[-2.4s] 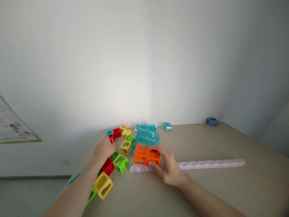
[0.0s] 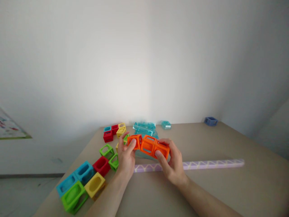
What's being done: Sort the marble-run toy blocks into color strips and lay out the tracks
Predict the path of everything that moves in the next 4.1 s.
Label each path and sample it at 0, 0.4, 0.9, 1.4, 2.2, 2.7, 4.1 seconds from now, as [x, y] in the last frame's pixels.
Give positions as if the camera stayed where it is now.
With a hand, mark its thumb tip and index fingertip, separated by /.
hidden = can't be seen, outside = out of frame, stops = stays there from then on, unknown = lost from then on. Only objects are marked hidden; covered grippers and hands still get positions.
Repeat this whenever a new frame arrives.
orange cube block: [135, 142] [130, 140] [135, 142] [138, 142] [138, 136] [138, 137] [142, 142]
left hand: [135, 139]/[130, 135] [129, 136]/[129, 135] [135, 139]/[133, 140] [143, 144]/[138, 139] [141, 142]/[138, 136] [142, 142]/[138, 136] [145, 144]/[139, 139]
right hand: [158, 152]/[159, 144] [157, 152]/[160, 146] [157, 151]/[159, 145] [160, 144]/[162, 142] [153, 149]/[154, 147] [151, 151]/[151, 147] [154, 153]/[152, 137]

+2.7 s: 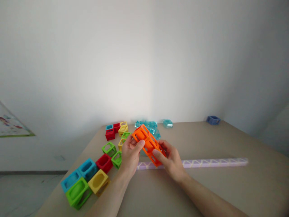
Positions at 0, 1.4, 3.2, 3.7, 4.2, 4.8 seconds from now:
orange two-block strip: [154, 151] [157, 143] [202, 138] stops
orange cube block: [141, 135] [145, 140] [186, 138] stops
left hand: [144, 140]/[141, 134] [148, 142]/[141, 137] [148, 143]/[148, 144] [137, 140]/[149, 143] [138, 146]/[152, 154] [135, 140]/[147, 142]
right hand: [154, 149]/[153, 145] [156, 151]/[154, 135] [140, 172]/[131, 170] [108, 142]/[103, 142] [75, 186]/[80, 178] [105, 148]/[103, 147]

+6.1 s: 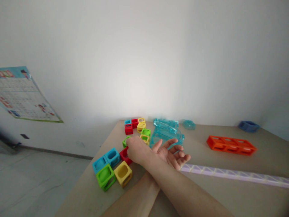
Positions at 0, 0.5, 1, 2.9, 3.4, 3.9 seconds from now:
red cube block: [124, 156] [124, 156] [124, 156] [129, 154] [124, 145] [121, 127]
left hand: [161, 139]/[175, 140] [164, 160]/[164, 161] [136, 125]/[132, 125] [129, 157]/[127, 157] [123, 142]/[122, 139] [120, 125]/[121, 125]
right hand: [132, 148]/[128, 149] [146, 126]/[142, 125] [136, 141]/[136, 137] unknown

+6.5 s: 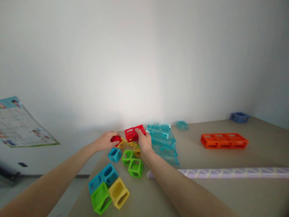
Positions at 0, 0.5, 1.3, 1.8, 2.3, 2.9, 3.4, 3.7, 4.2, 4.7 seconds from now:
red cube block: [140, 131] [149, 131] [174, 130] [208, 148] [198, 153] [202, 152] [195, 150] [195, 147] [191, 146] [184, 152]
red cube block: [131, 134] [137, 134] [156, 132] [190, 146] [180, 153] [186, 160] [178, 157] [172, 155] [175, 155] [183, 173]
red cube block: [116, 140] [113, 139] [137, 137] [155, 149] [163, 154] [172, 168] [170, 171] [165, 171] [166, 168] [181, 195]
yellow cube block: [122, 145] [121, 137] [125, 143] stops
left hand: [119, 141]/[121, 138] [116, 141]/[116, 141] [136, 131]/[138, 131] [156, 145]/[158, 142] [166, 151]/[164, 149] [180, 163]/[173, 155] [170, 155]/[181, 162] [162, 152]/[176, 160] [164, 150]/[175, 158] [177, 161]/[188, 169]

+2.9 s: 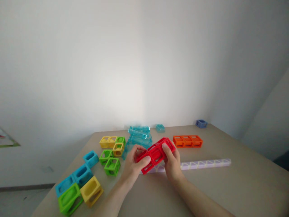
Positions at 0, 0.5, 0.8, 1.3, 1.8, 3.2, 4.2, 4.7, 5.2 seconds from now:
red cube block: [168, 147] [163, 146] [164, 143] [161, 143] [154, 148] [150, 148] [154, 148] stops
red cube block: [156, 154] [149, 152] [144, 150] [148, 151] [152, 165] [147, 164] [152, 164] [152, 167] [153, 164]
red cube block: [144, 163] [142, 164] [137, 165] [139, 163] [148, 183] [145, 181] [149, 182] [149, 187] [152, 182]
left hand: [150, 156]/[146, 151] [144, 150]/[151, 156] [136, 148]/[147, 155] [140, 147]/[148, 153] [148, 156]/[157, 161] [144, 152]/[154, 154] [146, 152]/[155, 156] [147, 152]/[155, 161] [151, 153]/[155, 154]
right hand: [163, 144]/[162, 146] [164, 142]/[158, 146] [165, 140]/[161, 139] [163, 140]/[163, 134] [162, 143]/[155, 141] [155, 157]/[149, 155] [160, 157]/[154, 155] [162, 149]/[151, 145] [157, 146]/[155, 148]

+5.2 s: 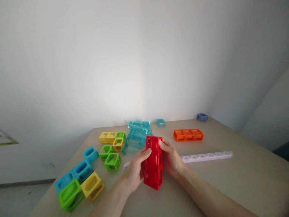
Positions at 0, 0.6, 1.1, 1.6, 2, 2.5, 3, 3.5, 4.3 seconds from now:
red cube block: [154, 144] [155, 144] [133, 135] [130, 135] [126, 136] [123, 138] [122, 137] [130, 131] [146, 134]
red cube block: [154, 159] [155, 159] [143, 145] [141, 144] [137, 142] [135, 143] [135, 142] [140, 138] [144, 149]
red cube block: [154, 177] [154, 178] [153, 156] [152, 155] [151, 152] [149, 152] [148, 151] [151, 145] [142, 167]
left hand: [152, 148]/[156, 149] [155, 149]/[157, 146] [137, 140]/[139, 135] [143, 142]/[139, 138] [138, 140]/[133, 136] [136, 138]/[132, 136] [136, 138]/[132, 137] [137, 139]/[139, 137] [140, 144]/[147, 143]
right hand: [159, 141]/[156, 143] [160, 140]/[153, 139] [158, 139]/[152, 138] [152, 143]/[144, 148] [150, 149]/[148, 141] [149, 151]/[149, 142] [151, 153]/[149, 139] [150, 153]/[154, 146] [148, 165]/[154, 138]

